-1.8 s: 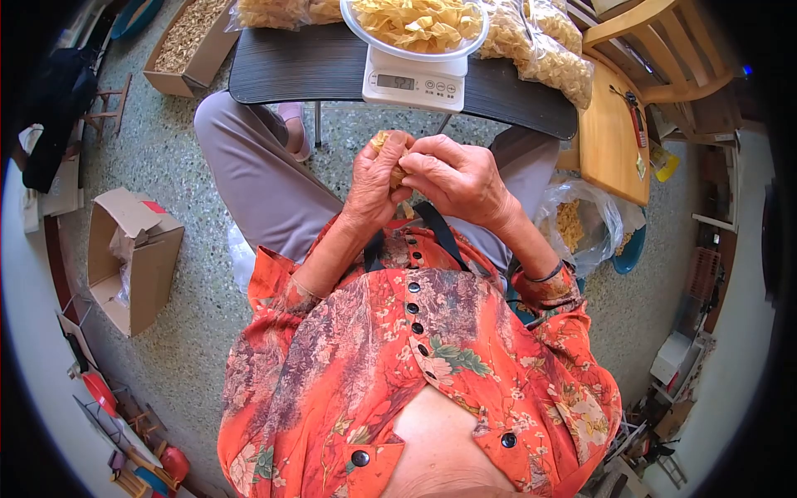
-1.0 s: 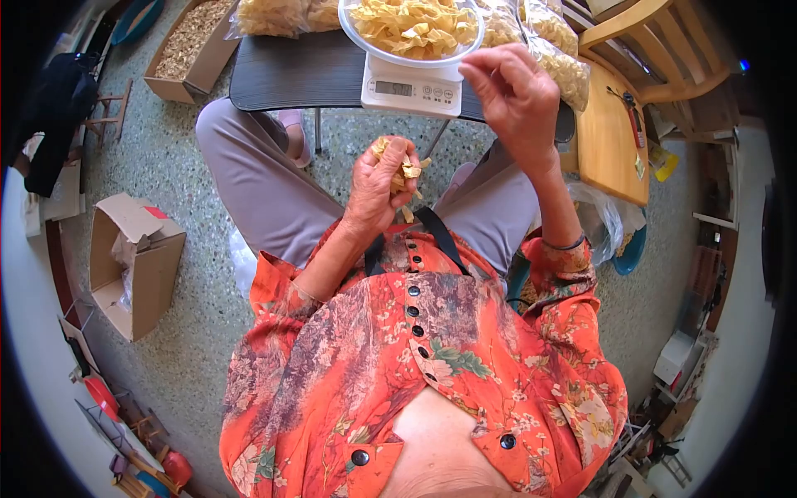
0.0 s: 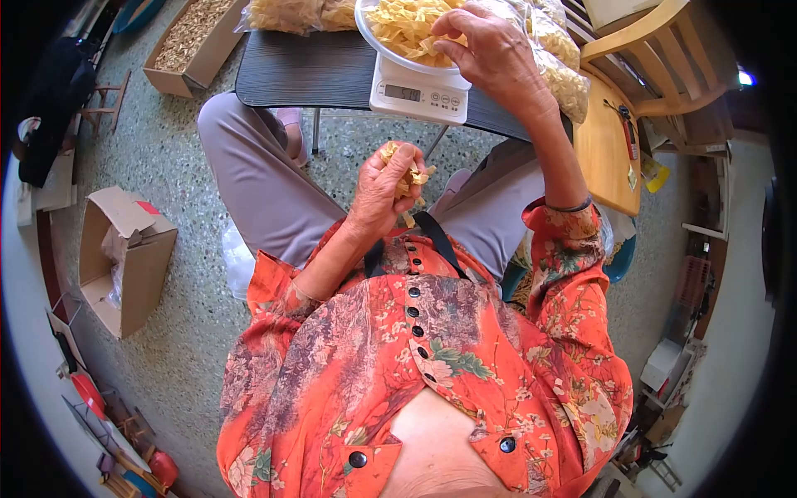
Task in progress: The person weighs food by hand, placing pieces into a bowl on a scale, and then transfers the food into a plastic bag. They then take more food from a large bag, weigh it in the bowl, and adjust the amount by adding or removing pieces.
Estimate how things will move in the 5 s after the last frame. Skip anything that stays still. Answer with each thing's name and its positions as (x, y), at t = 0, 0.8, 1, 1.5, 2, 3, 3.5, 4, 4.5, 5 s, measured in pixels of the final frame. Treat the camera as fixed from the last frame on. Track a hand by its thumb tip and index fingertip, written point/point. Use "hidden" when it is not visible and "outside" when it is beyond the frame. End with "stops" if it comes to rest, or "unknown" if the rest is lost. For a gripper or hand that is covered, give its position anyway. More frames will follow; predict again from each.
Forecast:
dried yellow food strip: hidden hidden (466, 69) (420, 179) hidden hidden hidden hidden hidden hidden
right hand: (451, 43)/(446, 26) (486, 5)/(478, 10) (480, 57)/(476, 51) (429, 166)/(434, 159) (435, 159)/(441, 153) (491, 3)/(492, 3) outside outside outside outside

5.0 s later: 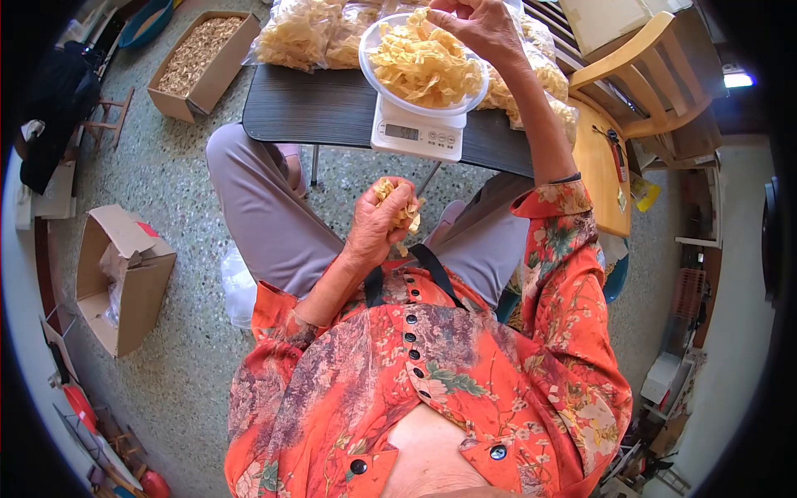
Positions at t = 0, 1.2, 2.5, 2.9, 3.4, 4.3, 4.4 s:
dried yellow food strip: (421, 22) (420, 191) hidden hidden hidden hidden hidden
left hand: (404, 187)/(408, 188) (417, 194)/(425, 188) (414, 191)/(416, 194) stops
right hand: (437, 17)/(441, 15) (431, 203)/(433, 200) (426, 201)/(428, 204) (454, 162)/(460, 159) (470, 56)/(476, 48) (441, 59)/(437, 44) (434, 58)/(431, 45)

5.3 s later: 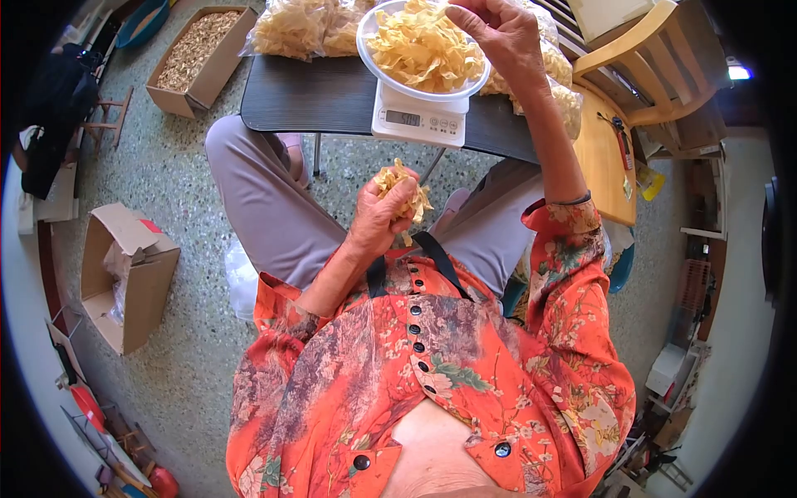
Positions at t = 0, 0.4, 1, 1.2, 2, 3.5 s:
left hand: (409, 180)/(414, 179) (410, 182)/(414, 180) (413, 181)/(417, 181) (415, 181)/(418, 180) (420, 184)/(423, 190) (421, 185)/(425, 190)
right hand: (453, 12)/(453, 11) (446, 69)/(440, 59) (445, 60)/(442, 58) (454, 38)/(454, 30) (485, 19)/(481, 26) (464, 156)/(461, 148)

